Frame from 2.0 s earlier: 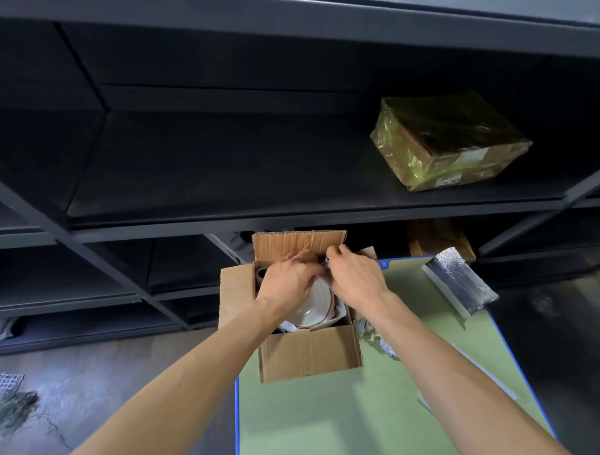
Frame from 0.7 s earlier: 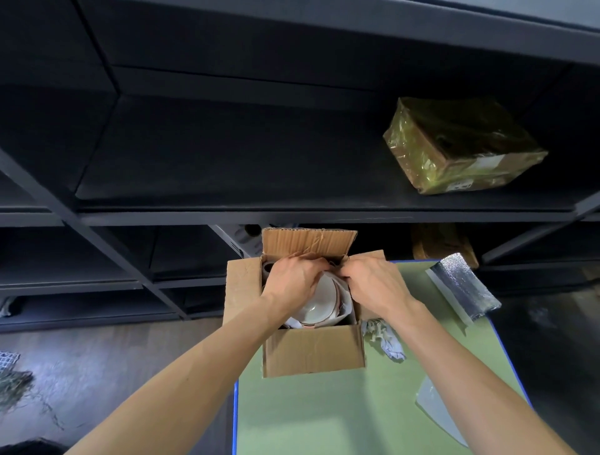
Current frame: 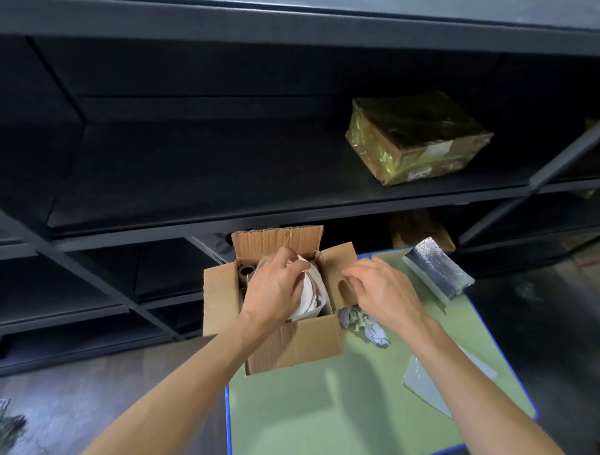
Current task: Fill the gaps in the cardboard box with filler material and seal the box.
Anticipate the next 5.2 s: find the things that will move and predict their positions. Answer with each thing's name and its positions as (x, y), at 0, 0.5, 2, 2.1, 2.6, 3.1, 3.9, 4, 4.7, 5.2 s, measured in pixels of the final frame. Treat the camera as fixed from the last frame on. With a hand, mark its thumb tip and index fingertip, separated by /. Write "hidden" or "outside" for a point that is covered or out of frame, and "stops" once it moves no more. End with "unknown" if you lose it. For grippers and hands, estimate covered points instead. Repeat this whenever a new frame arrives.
silver foil foam sheet: (438, 269) (438, 269) (419, 274) (415, 273) (401, 255) (378, 266) (331, 262) (340, 261) (349, 279) (336, 274)
left hand: (298, 273)/(306, 265) (410, 285)/(406, 287) (412, 278)/(402, 266) (410, 277)/(402, 273) (420, 258)/(405, 257) (369, 239)/(368, 232) (319, 262)/(318, 252) (329, 267)/(327, 256) (332, 297)/(331, 298) (313, 301)/(316, 298)
right hand: (355, 276)/(343, 273) (429, 295)/(415, 290) (444, 282)/(445, 275) (437, 282)/(440, 274) (425, 276)/(421, 273) (387, 261)/(387, 258) (330, 264)/(335, 248) (336, 260)/(343, 250) (359, 275)/(352, 256) (353, 278)/(343, 252)

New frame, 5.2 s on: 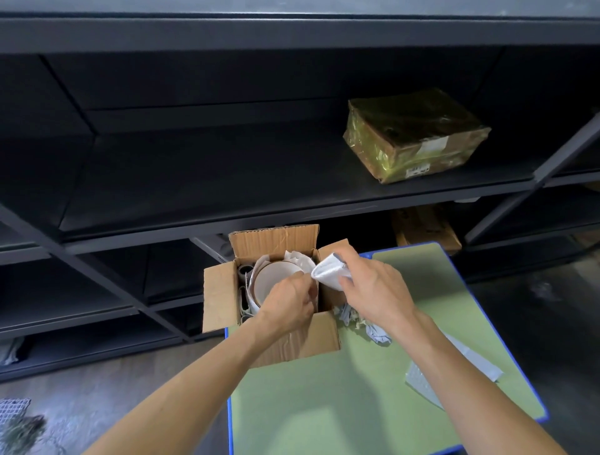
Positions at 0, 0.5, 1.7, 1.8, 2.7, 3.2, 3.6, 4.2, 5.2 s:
silver foil foam sheet: (331, 271) (320, 301) (318, 304) (316, 304) (316, 304) (316, 305) (317, 306) hidden hidden
curved twisted paper strip: (377, 333) (377, 333) (377, 333) (377, 333) (377, 333) (377, 333) hidden hidden (378, 312)
left hand: (309, 298)/(312, 295) (303, 302)/(306, 300) (305, 300)/(309, 292) (303, 300)/(310, 291) (303, 301)/(311, 293) (305, 301)/(314, 299) (305, 302)/(314, 300) (311, 302)/(318, 290) (372, 342)/(364, 329)
right hand: (347, 274)/(336, 249) (339, 288)/(314, 292) (338, 294)/(323, 302) (338, 295)/(324, 301) (335, 296)/(322, 301) (338, 303)/(307, 303) (334, 314)/(314, 307) (340, 314)/(325, 314) (385, 336)/(372, 312)

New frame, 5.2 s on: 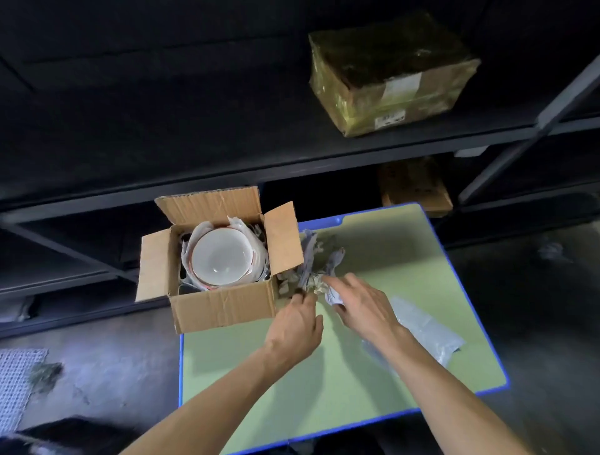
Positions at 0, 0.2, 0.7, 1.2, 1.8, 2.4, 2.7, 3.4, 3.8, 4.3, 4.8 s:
crumpled white paper wad: (316, 283) (316, 283) (315, 305) (315, 310) (300, 288) (199, 263) (173, 233) (176, 241) (180, 240) (184, 236) (188, 236)
curved twisted paper strip: (333, 280) (332, 270) (326, 271) (337, 293) stops
left hand: (318, 311)/(314, 297) (316, 313)/(304, 291) (323, 310)/(301, 276) (310, 318)/(307, 301) (310, 295)/(311, 283) (197, 279)/(201, 261) (168, 244)/(165, 237) (179, 249)/(184, 264) (169, 246)/(161, 239) (173, 242)/(174, 244) (175, 243)/(175, 236)
right hand: (336, 305)/(325, 280) (325, 296)/(314, 275) (339, 293)/(327, 287) (317, 318)/(316, 296) (307, 295)/(301, 277) (202, 263)/(193, 247) (178, 228)/(174, 223) (177, 226)/(181, 225) (191, 234)/(183, 230) (212, 246)/(192, 235) (220, 250)/(193, 239)

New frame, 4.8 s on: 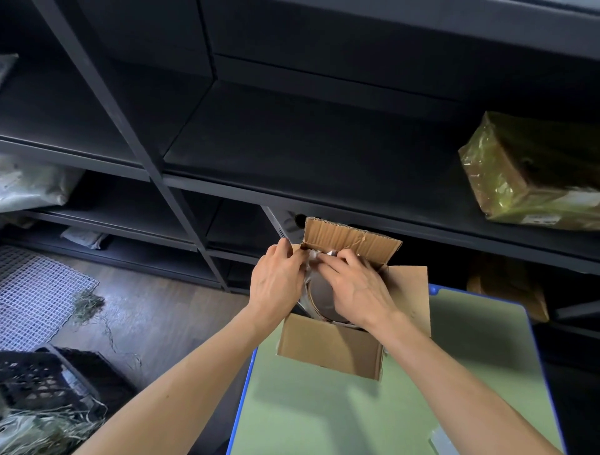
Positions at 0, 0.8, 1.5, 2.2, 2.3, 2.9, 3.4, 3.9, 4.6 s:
crumpled white paper wad: hidden hidden hidden hidden hidden (395, 320) (395, 348) (388, 360) (445, 393)
short gray-white paper strip: hidden hidden hidden (412, 314) (411, 321) (437, 330) (412, 344) stops
left hand: (305, 262)/(303, 255) (308, 261)/(306, 257) (432, 357)/(415, 363) (388, 361)/(385, 332) (398, 361)/(402, 332) (402, 331)/(396, 328) (395, 364)/(388, 349) (382, 379)/(375, 355) (445, 399)/(430, 380)
right hand: (341, 285)/(318, 264) (356, 291)/(334, 268) (451, 338)/(441, 331) (425, 352)/(409, 320) (422, 351)/(402, 323) (436, 361)/(424, 343) (427, 372)/(418, 350) (405, 372)/(396, 364) (449, 396)/(440, 378)

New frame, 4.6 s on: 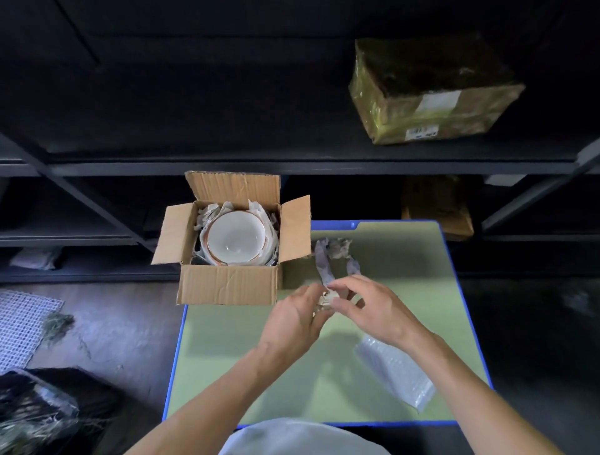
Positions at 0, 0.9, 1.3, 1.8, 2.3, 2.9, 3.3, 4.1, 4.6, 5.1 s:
crumpled white paper wad: (328, 299) (212, 261) (206, 252) (205, 251) (206, 247) (208, 251) (210, 254) (212, 256) (199, 250) (199, 250)
left hand: (332, 305)/(323, 294) (190, 256)/(203, 242) (183, 237)/(191, 231) (192, 239)/(200, 235) (186, 234)/(193, 233) (196, 244)/(194, 236) (189, 245)/(190, 245) (190, 248)/(196, 247) (274, 275)/(269, 282) (331, 283)/(331, 273)
right hand: (330, 300)/(328, 290) (207, 258)/(211, 251) (200, 249)/(205, 245) (187, 255)/(198, 253) (194, 259)/(191, 259) (202, 269)/(187, 262) (203, 270)/(191, 260) (213, 269)/(211, 263) (297, 288)/(288, 287) (360, 282)/(352, 269)

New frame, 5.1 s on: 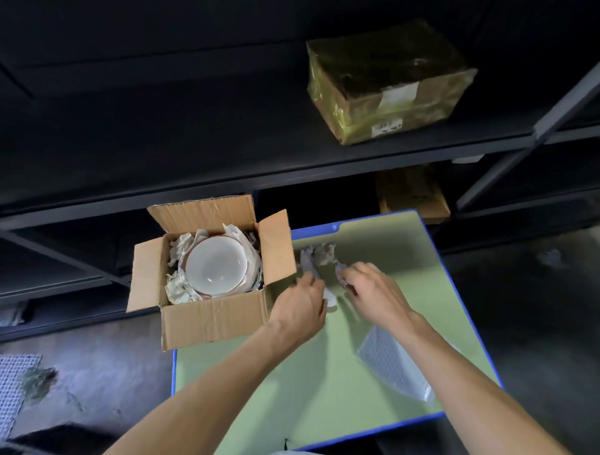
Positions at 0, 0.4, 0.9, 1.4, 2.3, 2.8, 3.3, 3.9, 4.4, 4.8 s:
small crumpled paper wad: (324, 253) (323, 254) (330, 253) (335, 249) (246, 226) (239, 231) (242, 234) stops
left hand: (323, 295)/(321, 284) (322, 288)/(320, 277) (329, 292)/(328, 280) (328, 258)/(328, 243) (235, 239)/(241, 238) (237, 241)/(235, 236) (233, 243)/(236, 235) (240, 240)/(246, 234) (235, 245)/(239, 237) (231, 246)/(238, 239)
right hand: (351, 287)/(341, 276) (334, 269)/(326, 245) (337, 263)/(337, 252) (342, 254)/(346, 250) (244, 229)/(258, 223) (250, 240)/(244, 229) (256, 242)/(253, 240) (261, 257)/(254, 249) (264, 264)/(255, 249) (274, 269)/(257, 248)

